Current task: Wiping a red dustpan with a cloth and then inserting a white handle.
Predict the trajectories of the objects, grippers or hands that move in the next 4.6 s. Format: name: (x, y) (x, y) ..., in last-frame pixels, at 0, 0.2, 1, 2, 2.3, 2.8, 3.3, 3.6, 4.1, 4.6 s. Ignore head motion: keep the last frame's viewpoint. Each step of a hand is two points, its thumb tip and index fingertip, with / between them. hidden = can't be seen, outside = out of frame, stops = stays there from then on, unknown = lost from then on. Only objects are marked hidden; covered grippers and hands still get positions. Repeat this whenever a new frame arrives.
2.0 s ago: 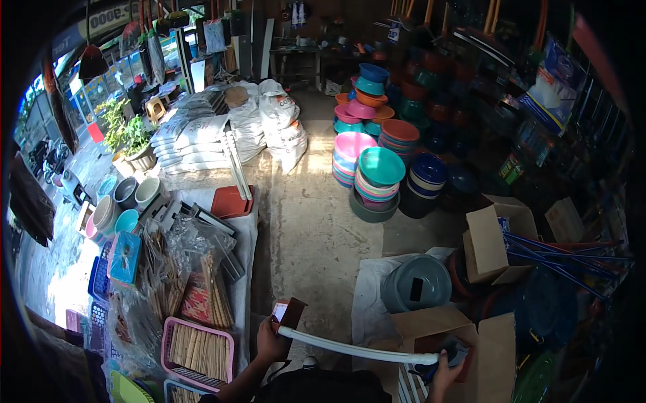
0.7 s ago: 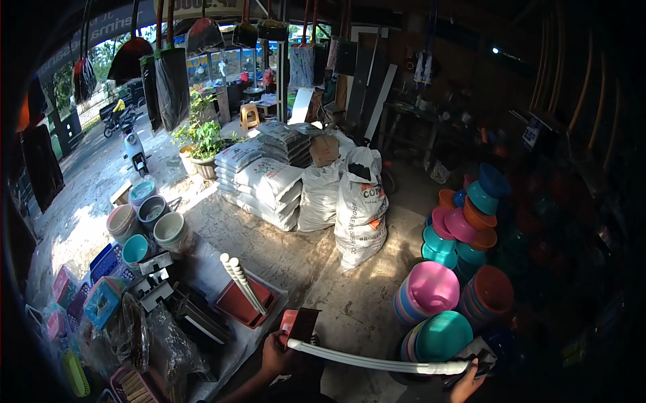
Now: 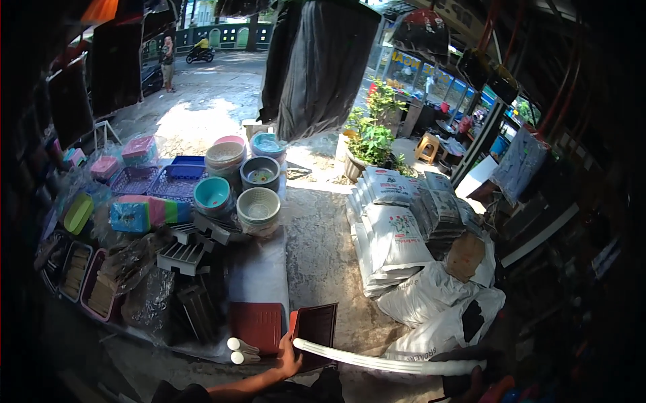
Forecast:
red dustpan with white handle: (338, 355) (324, 329) (252, 327) (252, 337) (248, 333) (248, 333) (248, 333) hidden hidden hidden
grey and blue cloth: (461, 369) (427, 288) (242, 305) (237, 316) (282, 302) (270, 400) outside outside (79, 373) hidden
left hand: (301, 354)/(290, 333) (296, 343)/(279, 328) (267, 369)/(242, 375) (260, 356)/(232, 355) (269, 372)/(238, 377) outside outside outside unknown
right hand: (474, 368)/(481, 354) (436, 296)/(440, 272) (250, 309)/(231, 300) (252, 322)/(226, 308) (286, 307)/(277, 287) (275, 399)/(259, 397) outside outside/(147, 398) (80, 373)/(74, 368) unknown

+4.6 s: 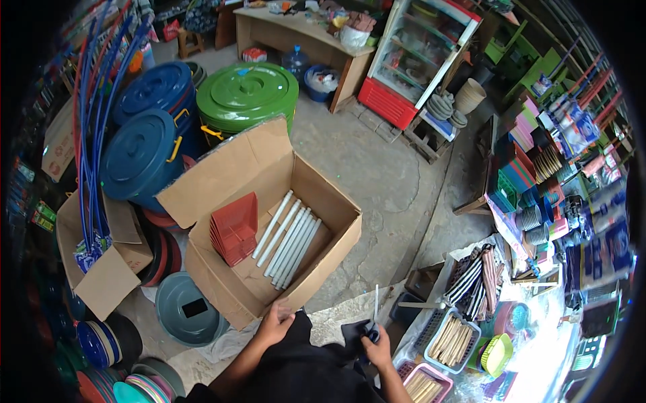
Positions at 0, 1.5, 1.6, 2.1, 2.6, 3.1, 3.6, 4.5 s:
grey and blue cloth: (359, 333) (269, 218) (270, 218) (298, 232) (334, 253) (341, 216) (299, 151) (279, 171)
red dustpan: (237, 228) (236, 220) (235, 223) (246, 225) (269, 225) (256, 209) (288, 189) (283, 191)
left hand: (293, 317)/(285, 300) (285, 276)/(279, 277) (286, 281)/(279, 283) (282, 282)/(273, 287) (266, 277)/(266, 278) (249, 250)/(237, 248) (272, 230)/(265, 226) (266, 227)/(261, 226)
right hand: (363, 339)/(367, 328) (259, 207)/(263, 205) (261, 206)/(264, 203) (290, 221)/(290, 219) (328, 230)/(327, 225) (338, 196)/(335, 202) (296, 174)/(285, 145) (280, 199)/(263, 167)

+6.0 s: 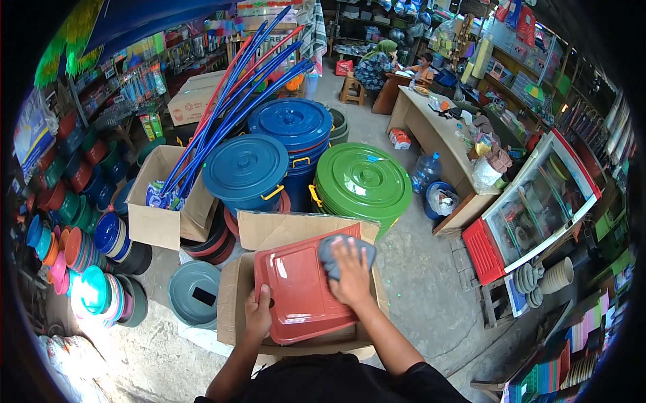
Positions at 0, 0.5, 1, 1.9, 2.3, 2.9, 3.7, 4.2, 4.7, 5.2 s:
grey and blue cloth: (345, 256) (297, 307) (328, 315) (359, 281) (303, 313) (352, 284) (287, 266) (377, 243) (317, 308) (332, 337)
red dustpan: (308, 285) (306, 277) (308, 273) (290, 261) (309, 245) (289, 249) (339, 294) (324, 286) (322, 267) (315, 309)
left hand: (265, 287)/(274, 285) (255, 287)/(267, 286) (256, 285)/(268, 282) (235, 302)/(245, 283) (253, 295)/(261, 282) (233, 283)/(253, 265) (289, 292)/(295, 289) (288, 290)/(288, 283) (280, 282)/(277, 271) (308, 320)/(300, 309)
right hand: (333, 281)/(333, 246) (295, 334)/(281, 307) (312, 335)/(313, 311) (347, 314)/(342, 281) (284, 339)/(284, 308) (341, 319)/(337, 287) (301, 276)/(281, 252) (388, 247)/(389, 216) (308, 336)/(304, 313) (344, 341)/(328, 330)

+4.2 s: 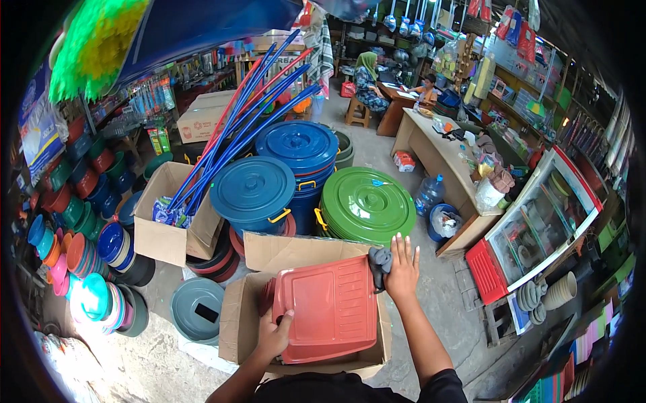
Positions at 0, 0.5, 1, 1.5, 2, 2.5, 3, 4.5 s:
grey and blue cloth: (380, 266) (320, 330) (334, 357) (365, 314) (380, 304) (378, 303) (394, 294) (331, 339)
red dustpan: (327, 308) (325, 289) (318, 330) (323, 331) (334, 333) (332, 334) (342, 332) (330, 303)
left hand: (292, 312)/(292, 305) (284, 303)/(281, 293) (311, 341)/(303, 330) (303, 331)/(301, 332) (308, 335)/(307, 335) (309, 336)/(310, 336) (312, 340)/(316, 337) (294, 329)/(297, 316)
right hand: (390, 270)/(392, 240) (311, 356)/(307, 334) (346, 361)/(331, 351) (359, 339)/(358, 315) (368, 317)/(371, 299) (366, 314)/(373, 296) (382, 301)/(387, 286) (314, 372)/(307, 343)

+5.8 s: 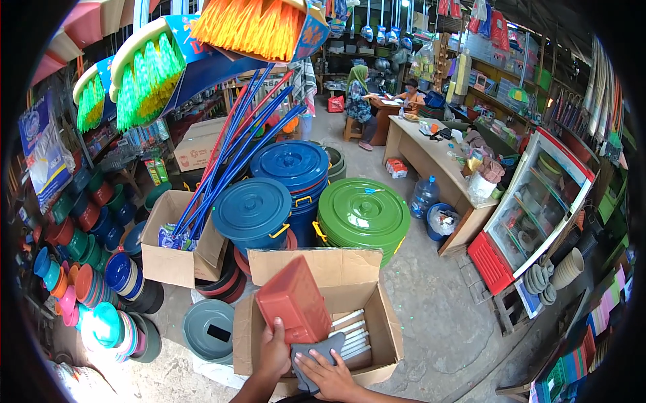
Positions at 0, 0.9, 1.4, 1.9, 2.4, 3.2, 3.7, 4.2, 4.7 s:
grey and blue cloth: (316, 360) (357, 342) (391, 326) (339, 310) (331, 339) (355, 341) (353, 326) (330, 350) (352, 338)
red dustpan: (295, 302) (325, 316) (337, 315) (346, 335) (328, 316) (330, 315) (349, 323) (327, 317) (306, 313)
left hand: (280, 321)/(288, 312) (277, 324)/(295, 318) (294, 325)/(311, 321) (313, 336)/(318, 327) (285, 325)/(304, 320) (284, 320)/(299, 317) (311, 330)/(320, 326) (297, 324)/(303, 321) (319, 337)/(307, 324)
right hand: (311, 390)/(297, 364) (338, 360)/(346, 339) (374, 334)/(380, 319) (324, 331)/(323, 303) (325, 366)/(313, 336) (342, 362)/(340, 339) (338, 344)/(342, 318) (327, 369)/(321, 346) (363, 336)/(360, 323)

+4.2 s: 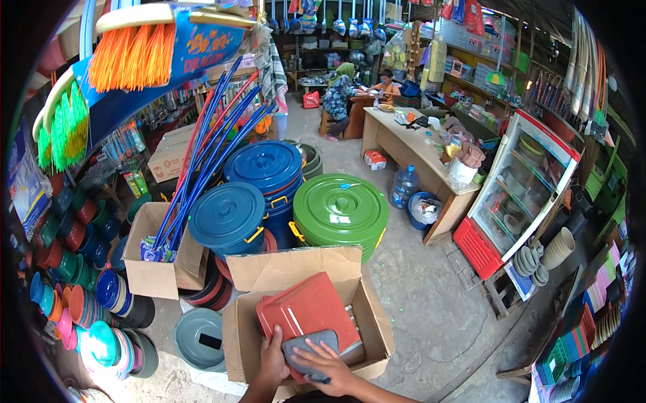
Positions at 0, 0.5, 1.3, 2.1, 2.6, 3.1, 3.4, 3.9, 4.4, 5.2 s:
grey and blue cloth: (311, 353) (334, 338) (322, 355) (308, 344) (358, 326) (364, 334) (358, 347) (342, 379) (354, 370) (342, 370)
red dustpan: (307, 319) (284, 316) (289, 322) (270, 302) (288, 326) (311, 330) (313, 332) (298, 361) (275, 369) (273, 370)
white handle: hidden hidden hidden hidden hidden hidden hidden (334, 347) (334, 347) (326, 361)
left hand: (276, 328)/(283, 324) (300, 340)/(287, 328) (304, 346)/(291, 336) (284, 339)/(268, 323) (302, 357)/(288, 346) (314, 373)/(312, 360) (293, 353)/(282, 347) (290, 376)/(276, 371) (271, 383)/(258, 380) (268, 382)/(255, 380)
right hand: (310, 372)/(302, 349) (344, 336)/(341, 323) (339, 352)/(326, 343) (327, 360)/(315, 333) (362, 327)/(355, 323) (350, 331)/(346, 332) (346, 341)/(345, 341) (344, 368)/(344, 370) (348, 357)/(357, 359) (347, 358)/(349, 360)

